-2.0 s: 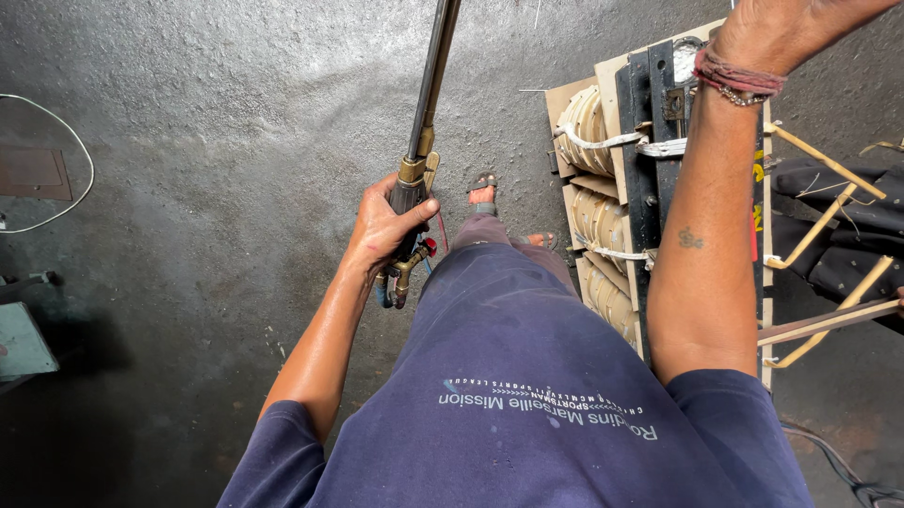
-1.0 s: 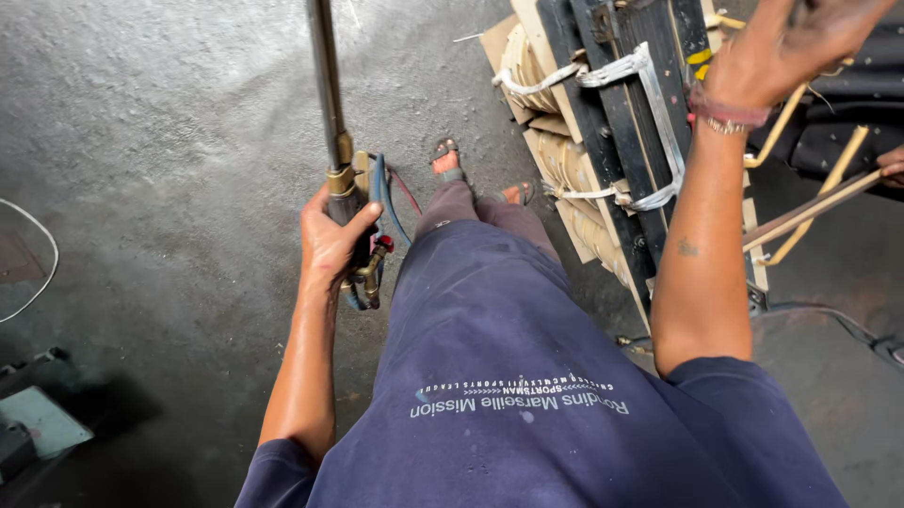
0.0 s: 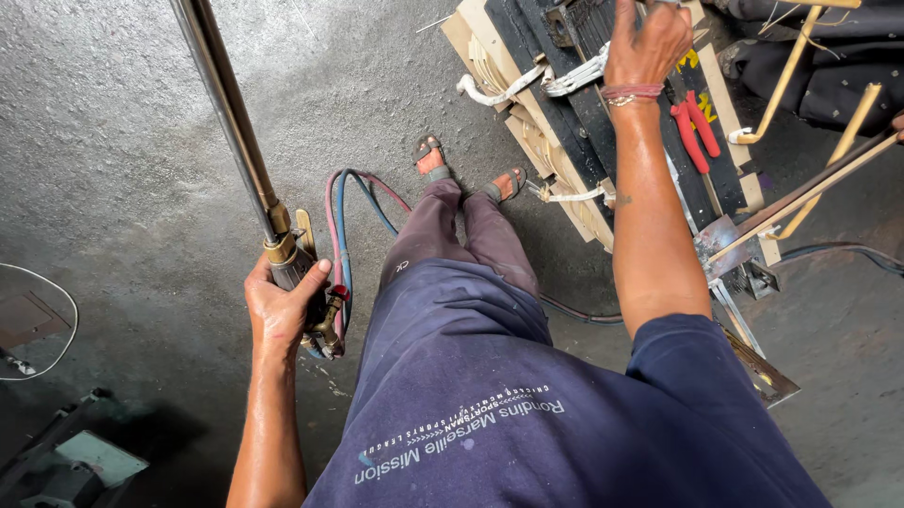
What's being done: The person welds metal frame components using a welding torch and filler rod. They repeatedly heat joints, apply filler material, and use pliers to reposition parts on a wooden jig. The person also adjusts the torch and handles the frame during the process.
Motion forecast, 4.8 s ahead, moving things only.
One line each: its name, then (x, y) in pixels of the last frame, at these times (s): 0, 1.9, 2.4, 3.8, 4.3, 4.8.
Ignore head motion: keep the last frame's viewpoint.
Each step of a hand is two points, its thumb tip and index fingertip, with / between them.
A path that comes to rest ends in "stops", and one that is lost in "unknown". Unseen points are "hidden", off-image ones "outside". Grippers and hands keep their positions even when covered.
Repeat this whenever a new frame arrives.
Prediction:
brass and steel gas welding torch: (275, 237) (275, 222) (348, 202) (492, 221) stops
thin silver filler rod: hidden hidden (725, 139) (651, 308) (660, 309) (665, 310)
left hand: (326, 263)/(308, 253) (316, 251)/(295, 227) (373, 246)/(345, 225) (480, 269)/(446, 236) stops
right hand: outside/(641, 3) outside (761, 148)/(753, 160) (655, 312)/(653, 324) (663, 302)/(661, 315) (666, 297)/(666, 309)

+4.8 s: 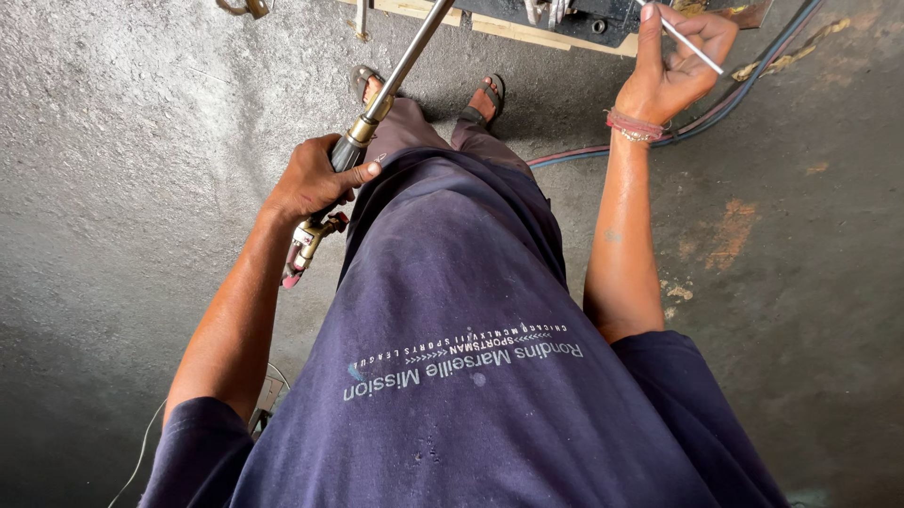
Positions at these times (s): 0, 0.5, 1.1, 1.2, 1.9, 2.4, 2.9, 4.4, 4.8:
brass and steel gas welding torch: (367, 123) (367, 119) (361, 108) (361, 105) (372, 92) (375, 83) (376, 77) stops
left hand: (383, 175)/(354, 173) (383, 173)/(353, 170) (371, 165)/(344, 160) (372, 161)/(344, 156) (376, 146)/(347, 139) (376, 138)/(348, 131) (376, 133)/(347, 127) stops
right hand: (655, 17)/(678, 32) (650, 9)/(675, 24) (655, 8)/(680, 24) (657, 10)/(681, 27) (665, 29)/(687, 48) (664, 30)/(688, 49) (667, 30)/(685, 50) (659, 23)/(675, 42) (663, 30)/(678, 49)

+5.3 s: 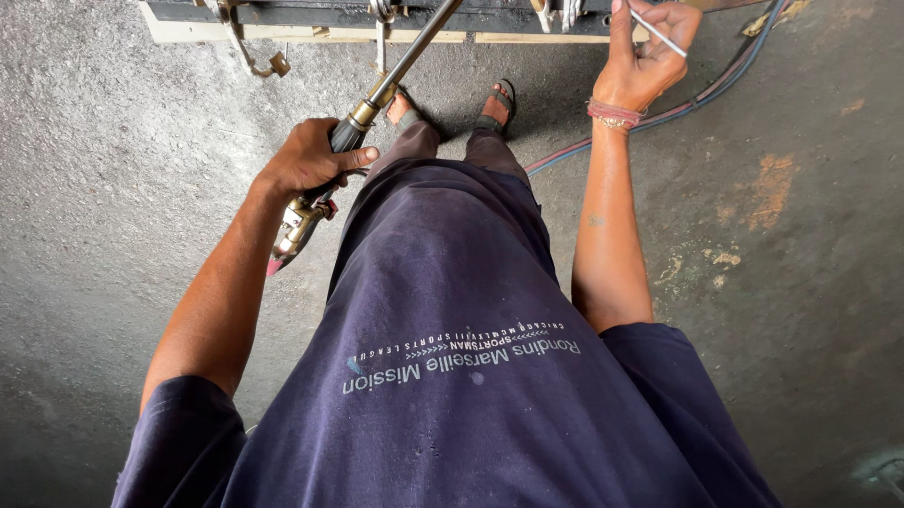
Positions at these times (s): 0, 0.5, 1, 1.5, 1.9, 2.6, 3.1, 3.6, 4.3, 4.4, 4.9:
right hand: (623, 4)/(645, 21) (626, 1)/(647, 18) (617, 6)/(639, 22) (617, 6)/(633, 20) (620, 6)/(635, 20) (620, 8)/(634, 21) (615, 9)/(631, 22) stops

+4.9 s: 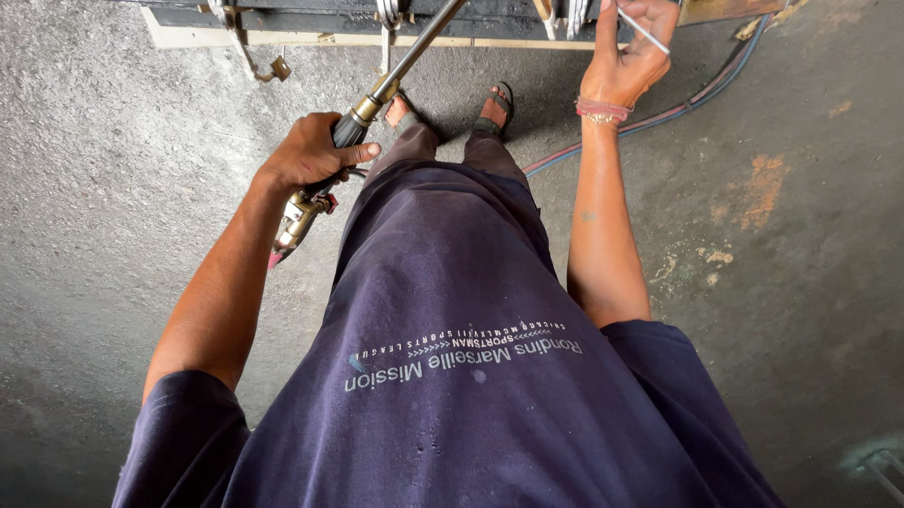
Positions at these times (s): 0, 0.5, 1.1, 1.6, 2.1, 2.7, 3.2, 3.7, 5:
thin silver filler rod: (634, 24) (635, 27) (638, 25) (635, 25) (639, 26) (637, 30) (652, 39) (645, 34) (656, 49)
right hand: (612, 2)/(626, 18) (614, 6)/(631, 21) (614, 3)/(630, 20) (615, 5)/(631, 20) (617, 5)/(633, 21) (616, 12)/(630, 26) (634, 19)/(649, 32) (624, 12)/(640, 25) (648, 31)/(660, 47)

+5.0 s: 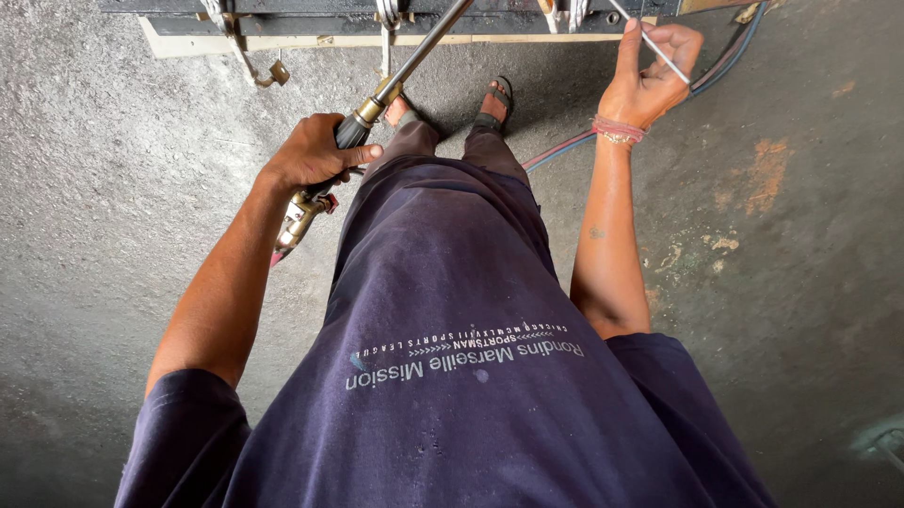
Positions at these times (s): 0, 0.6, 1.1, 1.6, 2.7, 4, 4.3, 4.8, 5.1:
brass and steel gas welding torch: (374, 104) (372, 102) (374, 105) (374, 104) (271, 208) (308, 350) (325, 324) (319, 327) (287, 309)
thin silver filler rod: (647, 40) (638, 20) (643, 19) (649, 33) (626, 76) (581, 125) (577, 132) (575, 129) (474, 83)
left hand: (378, 156)/(350, 153) (379, 157)/(348, 153) (380, 157)/(350, 153) (377, 157)/(349, 151) (319, 224)/(296, 221) (300, 333)/(309, 338) (305, 309)/(311, 315) (313, 301)/(315, 307) (324, 287)/(325, 296)
right hand: (639, 22)/(651, 38) outside outside (633, 13)/(647, 28) (636, 81)/(658, 83) (610, 118)/(623, 104) (608, 126)/(621, 112) (608, 120)/(619, 108) (499, 82)/(510, 67)

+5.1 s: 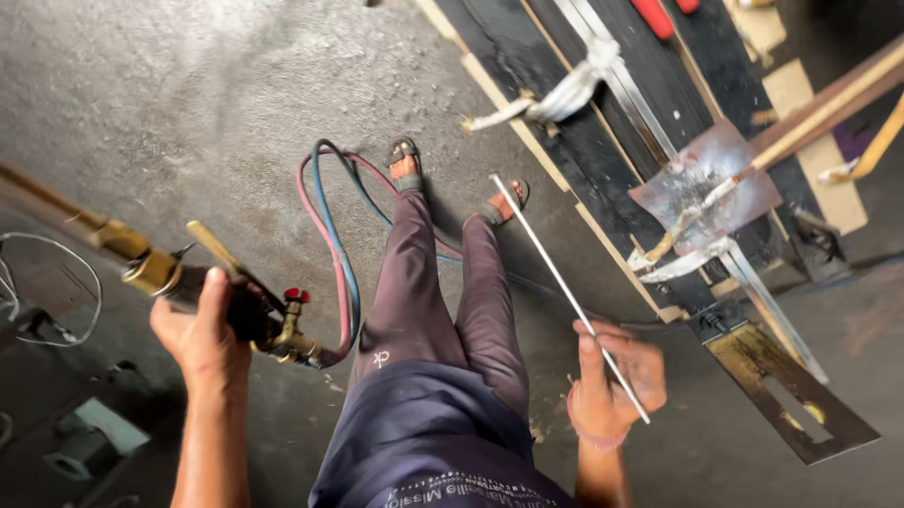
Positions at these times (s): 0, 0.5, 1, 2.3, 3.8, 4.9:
brass and steel gas welding torch: (138, 262) (136, 252) (124, 288) (105, 262) (337, 220) (313, 262)
thin silver filler rod: (571, 298) outside hidden hidden hidden outside
left hand: (219, 271)/(208, 274) (201, 260)/(197, 264) (185, 291)/(170, 288) (60, 348)/outside (225, 228)/(238, 206) (244, 264)/(252, 246)
right hand: (592, 340)/(609, 339) (481, 51)/(470, 21) unknown

